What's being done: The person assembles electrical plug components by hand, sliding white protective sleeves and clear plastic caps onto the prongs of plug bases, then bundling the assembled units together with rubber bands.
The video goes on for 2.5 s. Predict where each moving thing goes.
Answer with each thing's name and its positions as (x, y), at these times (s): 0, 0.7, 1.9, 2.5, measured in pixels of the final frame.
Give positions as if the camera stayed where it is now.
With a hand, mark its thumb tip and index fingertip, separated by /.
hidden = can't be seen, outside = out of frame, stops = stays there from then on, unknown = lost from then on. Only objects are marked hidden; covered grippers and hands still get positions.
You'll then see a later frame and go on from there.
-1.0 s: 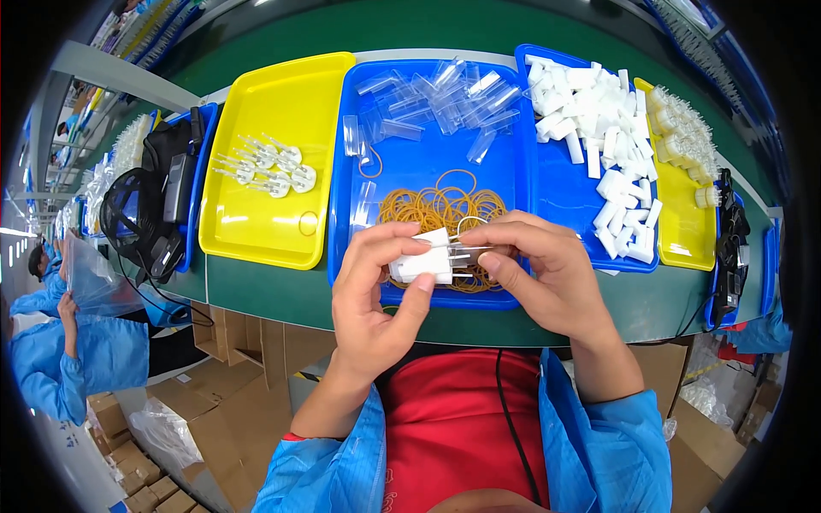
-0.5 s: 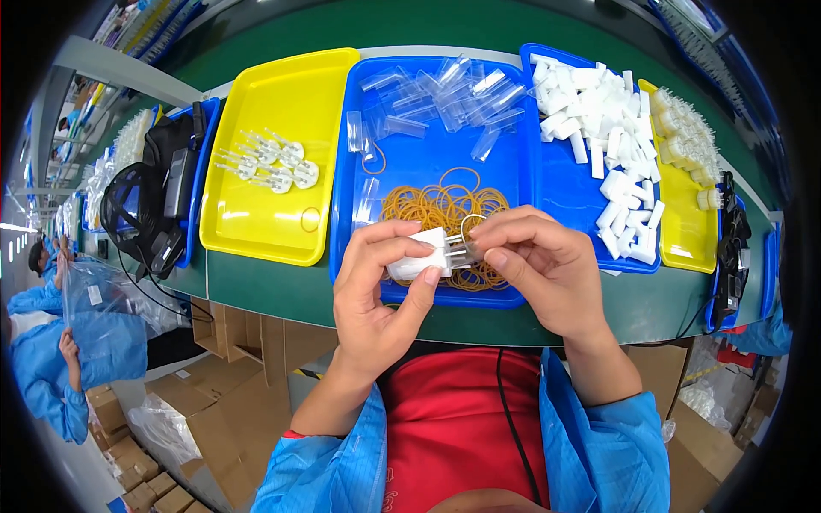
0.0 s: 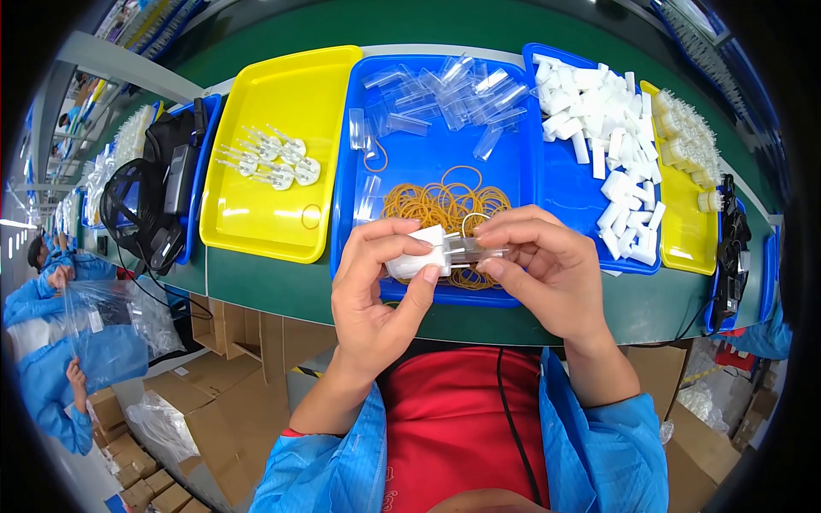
left hand: (434, 272)/(422, 246) (435, 272)/(423, 249) (435, 271)/(427, 250) (444, 278)/(436, 262)

